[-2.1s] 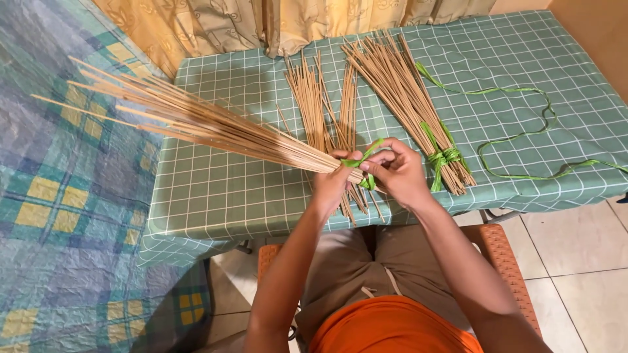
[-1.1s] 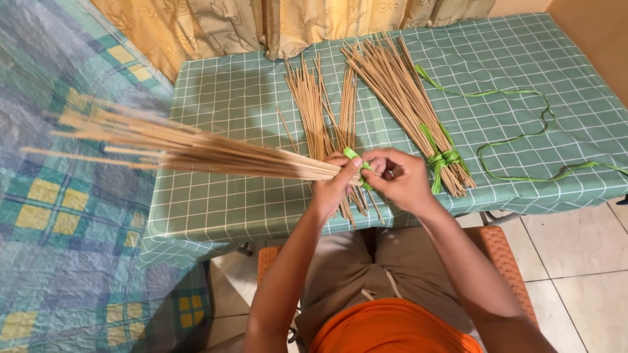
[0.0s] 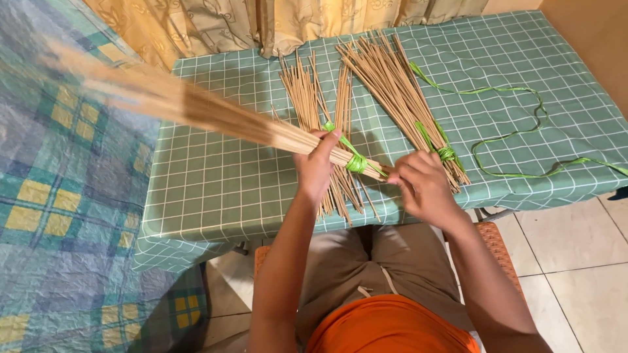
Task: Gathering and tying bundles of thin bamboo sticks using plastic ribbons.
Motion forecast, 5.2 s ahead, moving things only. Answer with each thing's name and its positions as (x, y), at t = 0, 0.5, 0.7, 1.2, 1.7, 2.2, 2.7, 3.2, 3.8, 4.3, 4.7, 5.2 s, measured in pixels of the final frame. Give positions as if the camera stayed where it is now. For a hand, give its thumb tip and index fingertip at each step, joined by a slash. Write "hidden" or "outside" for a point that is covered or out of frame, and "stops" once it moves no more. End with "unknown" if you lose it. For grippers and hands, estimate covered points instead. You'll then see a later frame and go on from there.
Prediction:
bamboo stick bundle tied with green ribbon: (235, 120) (329, 96) (385, 100) (397, 104) (393, 109) stops
untied bunch of thin bamboo sticks: hidden hidden hidden hidden (343, 144) (346, 126) (351, 111) (336, 116) (298, 162) (295, 162) (293, 165) (290, 170)
left hand: (339, 131)/(335, 140) (386, 163)/(378, 172) (371, 160)/(368, 149) (301, 154)/(309, 155) (292, 150)/(303, 156) (297, 153)/(307, 157) (302, 153)/(311, 159) (312, 151)/(316, 151) (308, 148)/(319, 156) (287, 146)/(307, 156) (286, 148)/(313, 160) (297, 150)/(323, 164)
right hand: (392, 178)/(398, 185) (372, 191)/(381, 149) (403, 167)/(413, 135) (433, 150)/(438, 129) (347, 173)/(357, 159) (350, 161)/(358, 141) (369, 156)/(370, 144) (368, 168)/(363, 151) (358, 168)/(358, 150) (399, 149)/(407, 128) (385, 152)/(403, 129) (382, 156)/(400, 131)

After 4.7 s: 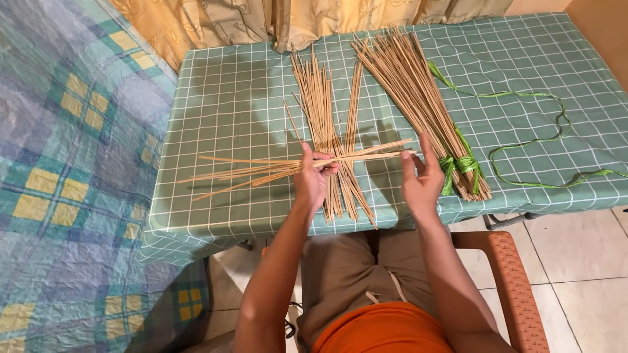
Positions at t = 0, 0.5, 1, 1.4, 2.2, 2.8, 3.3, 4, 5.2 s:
untied bunch of thin bamboo sticks: (307, 164) (305, 169) (286, 169) (284, 170) (289, 166) (287, 166) (285, 166) (286, 161) (296, 166)
left hand: (301, 146)/(327, 159) (312, 149)/(338, 164) (287, 148)/(312, 158) (290, 148)/(315, 159) (315, 149)/(337, 162) (314, 147)/(338, 161) (315, 147)/(338, 159) (322, 152)/(336, 141) (311, 144)/(328, 155)
right hand: (404, 155)/(425, 132) (401, 159)/(422, 134) (356, 185)/(368, 180) (382, 178)/(387, 177) (423, 171)/(415, 153) (442, 168)/(443, 142) (430, 163)/(438, 136) (398, 175)/(380, 170) (411, 161)/(449, 131)

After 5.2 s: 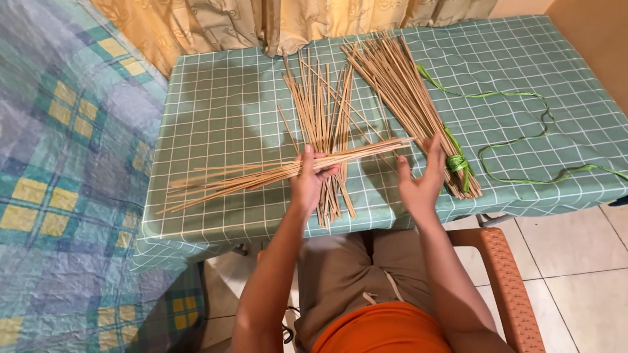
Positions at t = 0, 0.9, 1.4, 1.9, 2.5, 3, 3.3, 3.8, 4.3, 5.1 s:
untied bunch of thin bamboo sticks: (289, 170) (293, 176) (285, 174) (281, 173) (280, 172) (282, 172) (280, 171) (289, 172) (283, 174) (273, 173)
left hand: (304, 148)/(321, 158) (319, 153)/(333, 164) (311, 152)/(319, 152) (308, 151)/(317, 152) (320, 155)/(336, 160) (317, 153)/(335, 157) (321, 152)/(337, 145) (318, 158)/(332, 162) (312, 154)/(328, 161) (307, 151)/(321, 158)
right hand: (402, 162)/(439, 131) (412, 154)/(420, 149) (394, 172)/(401, 166) (414, 178)/(418, 173) (444, 171)/(436, 148) (466, 162)/(464, 136) (398, 174)/(384, 172) (416, 152)/(432, 137) (404, 174)/(404, 150) (388, 182)/(390, 162)

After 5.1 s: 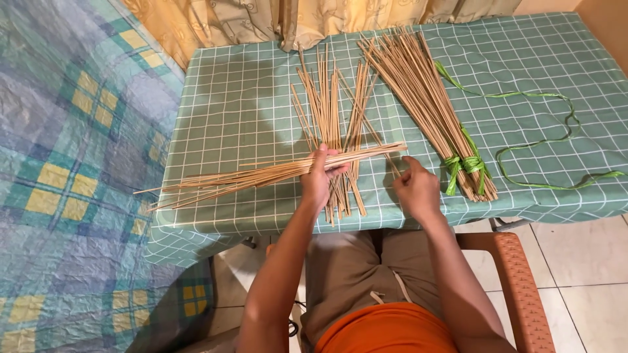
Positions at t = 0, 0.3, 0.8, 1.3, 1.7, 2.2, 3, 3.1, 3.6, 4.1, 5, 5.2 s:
left hand: (319, 148)/(333, 156) (319, 148)/(333, 156) (326, 149)/(341, 150) (337, 155)/(351, 162) (326, 151)/(336, 157) (324, 150)/(336, 156) (323, 149)/(336, 156) (322, 149)/(336, 156) (329, 150)/(338, 141) (340, 154)/(359, 164) (318, 151)/(333, 161) (317, 149)/(331, 159)
right hand: (399, 182)/(402, 161) (437, 184)/(436, 159) (423, 163)/(416, 150) (410, 158)/(408, 160) (439, 156)/(442, 147) (429, 166)/(452, 138) (401, 178)/(408, 159) (406, 177)/(413, 155) (438, 158)/(435, 144) (409, 162)/(420, 145) (415, 160)/(417, 148) (412, 162)/(410, 167)

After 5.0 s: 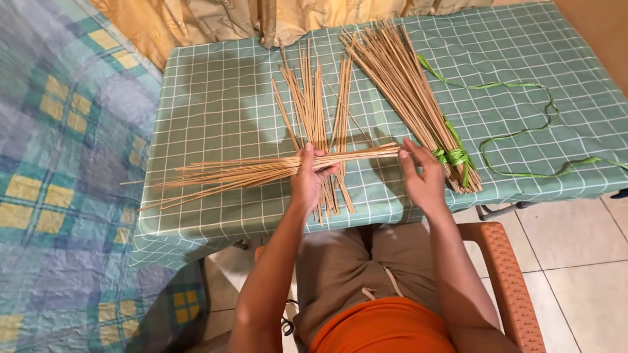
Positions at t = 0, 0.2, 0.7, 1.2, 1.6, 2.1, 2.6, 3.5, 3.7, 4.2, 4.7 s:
untied bunch of thin bamboo sticks: (279, 168) (278, 167) (297, 171) (280, 184) (281, 180) (272, 182) (271, 180) (256, 185) stops
left hand: (304, 147)/(319, 156) (302, 145)/(317, 155) (322, 150)/(336, 159) (312, 168)/(325, 167) (319, 164)/(326, 153) (316, 169)/(326, 168) (302, 164)/(314, 167) (288, 156)/(302, 160) (289, 156)/(302, 159) (295, 158)/(308, 163) (309, 162)/(316, 166)
right hand: (402, 153)/(403, 140) (399, 155)/(397, 160) (408, 166)/(413, 160) (454, 150)/(451, 148) (413, 158)/(407, 156) (396, 169)/(391, 166) (421, 157)/(414, 153) (341, 191)/(355, 186) (362, 183)/(366, 182) (409, 151)/(416, 149) (427, 150)/(433, 150)

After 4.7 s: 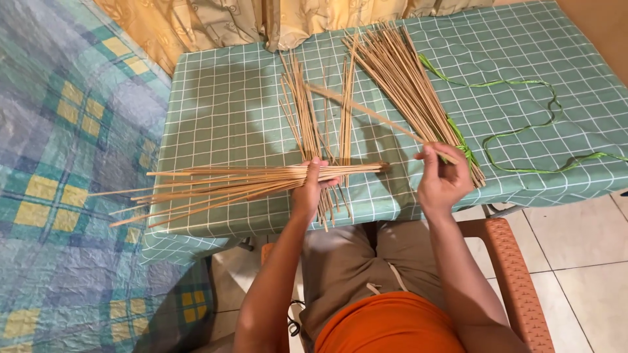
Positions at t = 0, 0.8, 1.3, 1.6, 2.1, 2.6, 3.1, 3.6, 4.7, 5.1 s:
untied bunch of thin bamboo sticks: (260, 179) (273, 179) (280, 176) (281, 177) (265, 180) (265, 180) (267, 178) (264, 178) (279, 173) (284, 172)
left hand: (313, 160)/(320, 165) (308, 158)/(307, 148) (307, 158)/(319, 157) (306, 162)/(316, 162) (287, 159)/(300, 158) (292, 157)/(304, 157) (293, 157)/(304, 157) (294, 156)/(305, 157) (317, 162)/(323, 148) (310, 159)/(330, 154)
right hand: (427, 147)/(434, 146) (431, 143)/(436, 140) (411, 149)/(438, 142) (401, 153)/(418, 148) (383, 165)/(378, 158) (352, 181)/(356, 162) (376, 174)/(378, 165) (396, 162)/(399, 160) (416, 158)/(406, 154) (408, 161)/(399, 156)

